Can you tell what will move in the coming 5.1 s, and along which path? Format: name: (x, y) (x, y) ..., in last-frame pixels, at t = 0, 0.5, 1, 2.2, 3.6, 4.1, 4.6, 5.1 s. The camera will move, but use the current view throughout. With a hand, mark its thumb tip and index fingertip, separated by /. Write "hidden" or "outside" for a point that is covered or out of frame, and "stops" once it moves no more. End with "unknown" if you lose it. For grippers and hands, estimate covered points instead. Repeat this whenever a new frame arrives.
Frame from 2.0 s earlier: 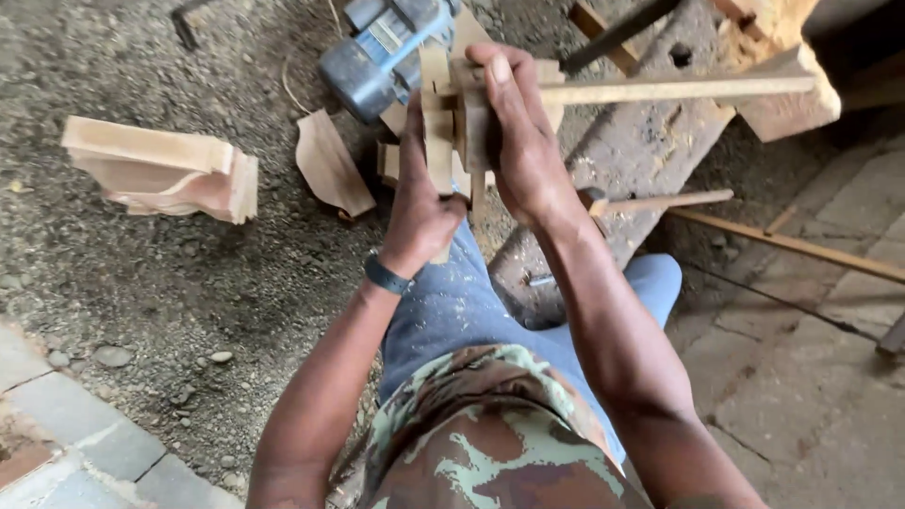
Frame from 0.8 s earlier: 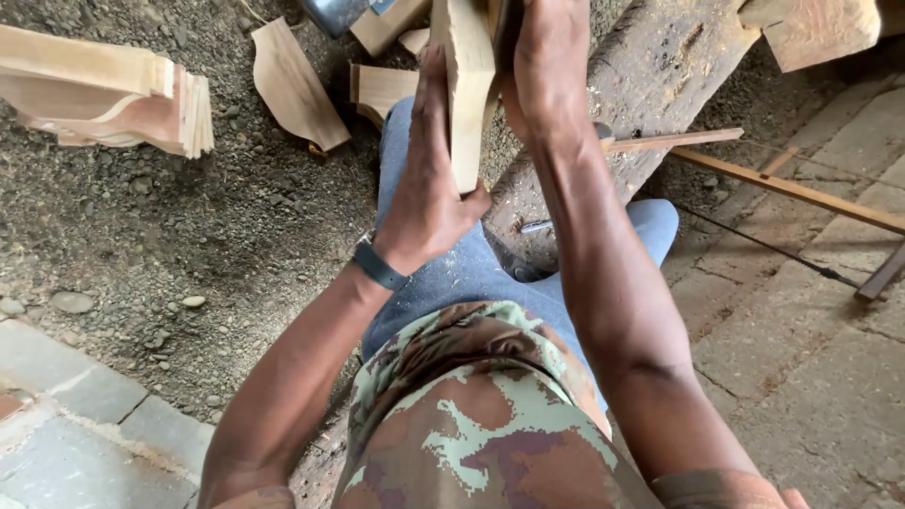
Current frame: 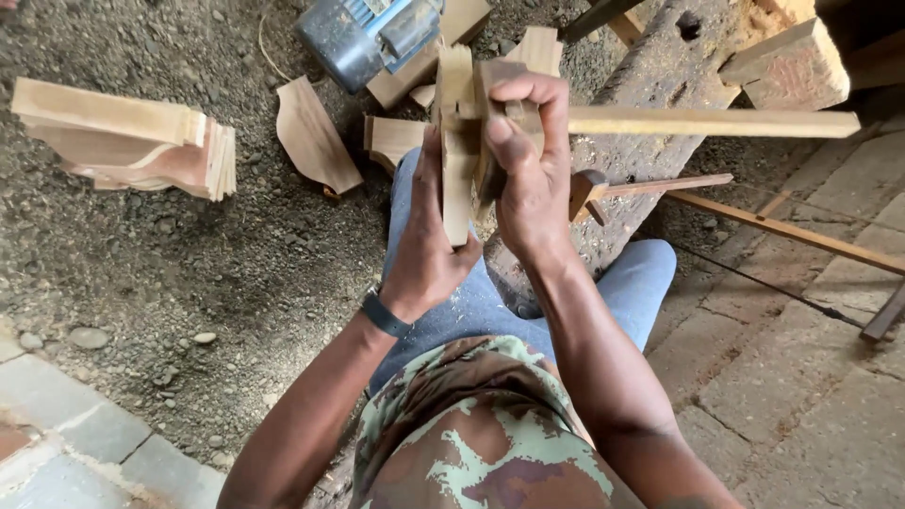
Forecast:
wooden marking gauge with long pale stem: (502, 120) (520, 137) (532, 320) (505, 275) (554, 222) (541, 218) (528, 267) (562, 157)
curved wooden board with slot: (457, 148) (463, 223) (458, 275) (450, 212) (444, 263) (470, 280) (472, 293) (500, 290)
left hand: (487, 227)/(433, 144) (484, 280)/(440, 213) (431, 281)/(492, 299) (439, 218)/(462, 230) (398, 176)/(421, 155) (435, 150)/(444, 130) (444, 160)/(455, 174) (473, 183)/(492, 199)
right hand: (496, 118)/(504, 99) (456, 187)/(505, 98) (487, 372)/(523, 305) (491, 277)/(489, 260) (554, 256)/(560, 186) (531, 282)/(544, 216) (499, 331)/(520, 282) (570, 168)/(580, 137)

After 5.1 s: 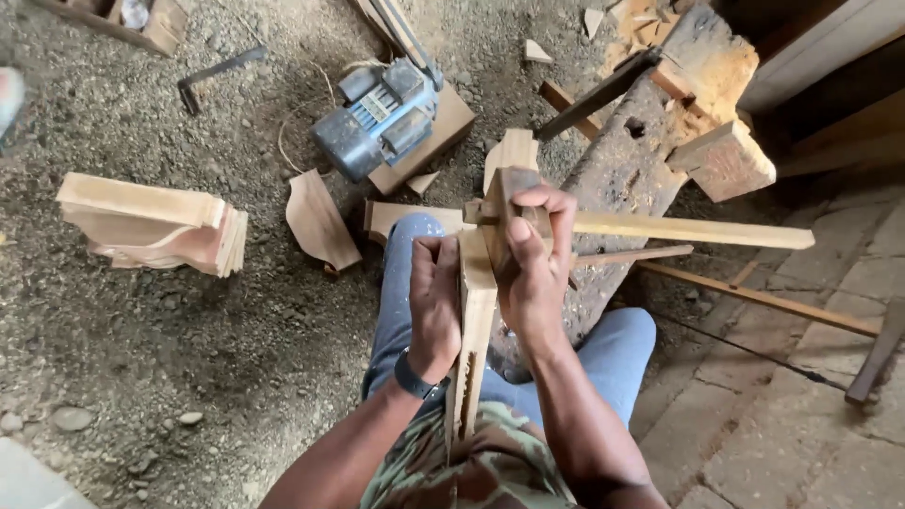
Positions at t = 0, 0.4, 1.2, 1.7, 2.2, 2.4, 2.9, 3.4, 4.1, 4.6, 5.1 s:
wooden marking gauge with long pale stem: (515, 219) (513, 201) (468, 228) (482, 212) (479, 241) (489, 176) (491, 227) (486, 183) (484, 294) (495, 307) (518, 277)
curved wooden board with slot: (474, 332) (458, 296) (429, 223) (443, 226) (436, 218) (452, 234) (443, 225) (463, 258) (431, 325) (433, 332) (434, 309)
left hand: (447, 242)/(465, 256) (475, 284)/(442, 190) (388, 185)/(416, 181) (407, 211)/(421, 210) (403, 207)/(415, 202) (419, 224)/(427, 217) (411, 217)/(421, 210) (431, 250)/(439, 240) (399, 238)/(403, 214) (423, 213)/(425, 248) (441, 207)/(430, 229)
right hand: (520, 227)/(528, 205) (515, 207)/(517, 183) (482, 204)/(466, 186) (483, 202)/(483, 185) (478, 206)/(481, 189) (475, 184)/(482, 169) (479, 247)/(488, 227) (479, 192)/(482, 179) (436, 341)/(475, 284) (526, 309)/(483, 280) (551, 296)/(530, 251)

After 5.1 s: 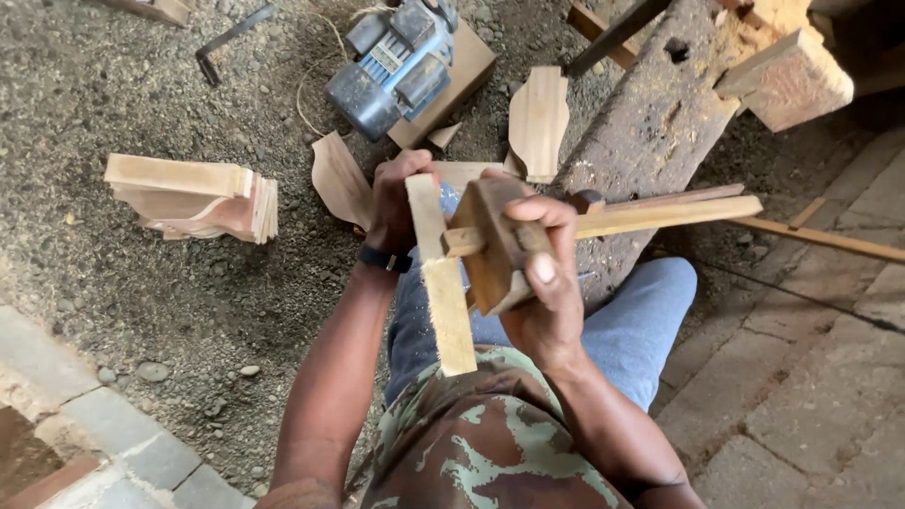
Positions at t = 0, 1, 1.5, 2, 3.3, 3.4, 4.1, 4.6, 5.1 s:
wooden marking gauge with long pale stem: (506, 240) (477, 201) (480, 173) (491, 207) (491, 303) (518, 292) (572, 302) (626, 313) (626, 307)
curved wooden board with slot: (441, 276) (437, 205) (454, 228) (449, 262) (456, 287) (455, 285) (431, 292) (398, 285) (354, 160)
left hand: (441, 169)/(433, 194) (421, 119)/(442, 137) (429, 136)/(425, 115) (446, 161)/(462, 180) (444, 209)/(459, 244) (442, 218)/(457, 252) (438, 267)/(453, 269) (383, 302)/(373, 279) (398, 256)/(345, 216)
right hand: (540, 260)/(521, 212) (496, 179)/(478, 152) (477, 180)/(481, 163) (501, 197)/(504, 171) (518, 309)/(505, 291) (546, 297)/(533, 275) (596, 285)/(589, 275) (648, 297)/(640, 288) (649, 289)/(637, 284)

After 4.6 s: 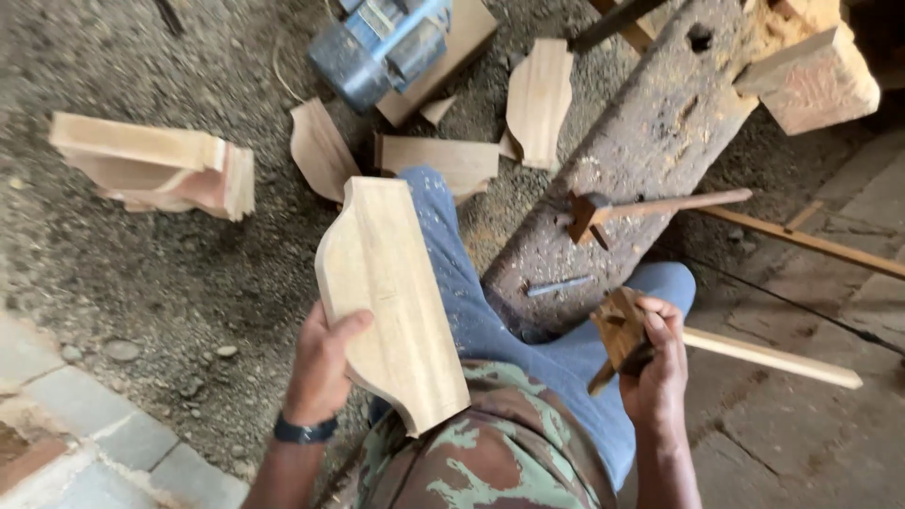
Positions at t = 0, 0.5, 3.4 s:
curved wooden board with slot: (389, 304) (346, 170) (548, 104)
left hand: (372, 317)/(360, 285) (391, 276)/(331, 237) (401, 226)/(418, 188)

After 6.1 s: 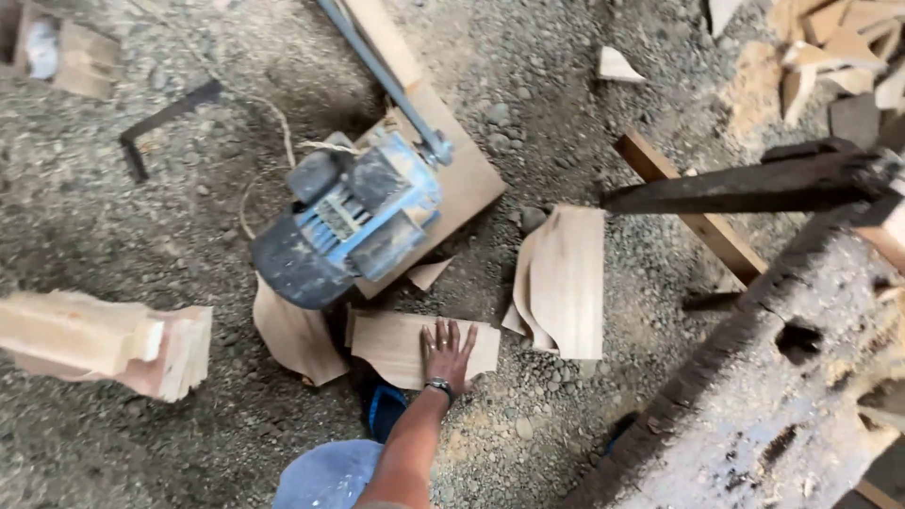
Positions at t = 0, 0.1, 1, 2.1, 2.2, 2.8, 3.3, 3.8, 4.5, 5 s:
curved wooden board with slot: (421, 348) (424, 348) outside outside outside outside outside outside outside outside

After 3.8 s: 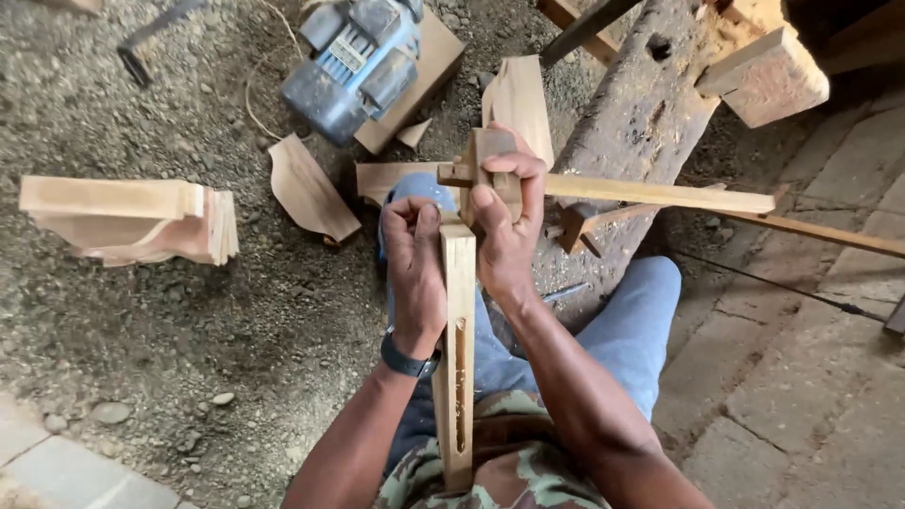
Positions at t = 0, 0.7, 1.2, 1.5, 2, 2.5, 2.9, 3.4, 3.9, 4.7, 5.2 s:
wooden marking gauge with long pale stem: (493, 177) (496, 258) (532, 273) (532, 257) (536, 203) (543, 226) (554, 270) (568, 219) (555, 344) (538, 377) (530, 368)
curved wooden board with slot: (455, 351) (443, 270) (465, 250) (470, 248) (495, 273) (494, 262) (498, 260) (510, 303) (484, 309) (463, 312) (465, 313)
left hand: (422, 206)/(436, 213) (379, 145)/(435, 186) (424, 143)/(428, 180) (435, 149)/(437, 184) (441, 239)/(460, 200) (471, 316)/(461, 186) (491, 308)/(469, 193) (560, 395)/(488, 231) (558, 428)/(487, 332) (495, 357)/(446, 305) (493, 356)/(452, 310)
right hand: (483, 187)/(498, 168) (493, 264)/(479, 223) (544, 259)/(519, 226) (529, 272)/(531, 243) (544, 187)/(537, 180) (585, 201)/(571, 174) (571, 255)/(561, 232) (543, 223)/(559, 178) (554, 337)/(553, 301) (531, 390)/(522, 354) (519, 381)/(521, 354)

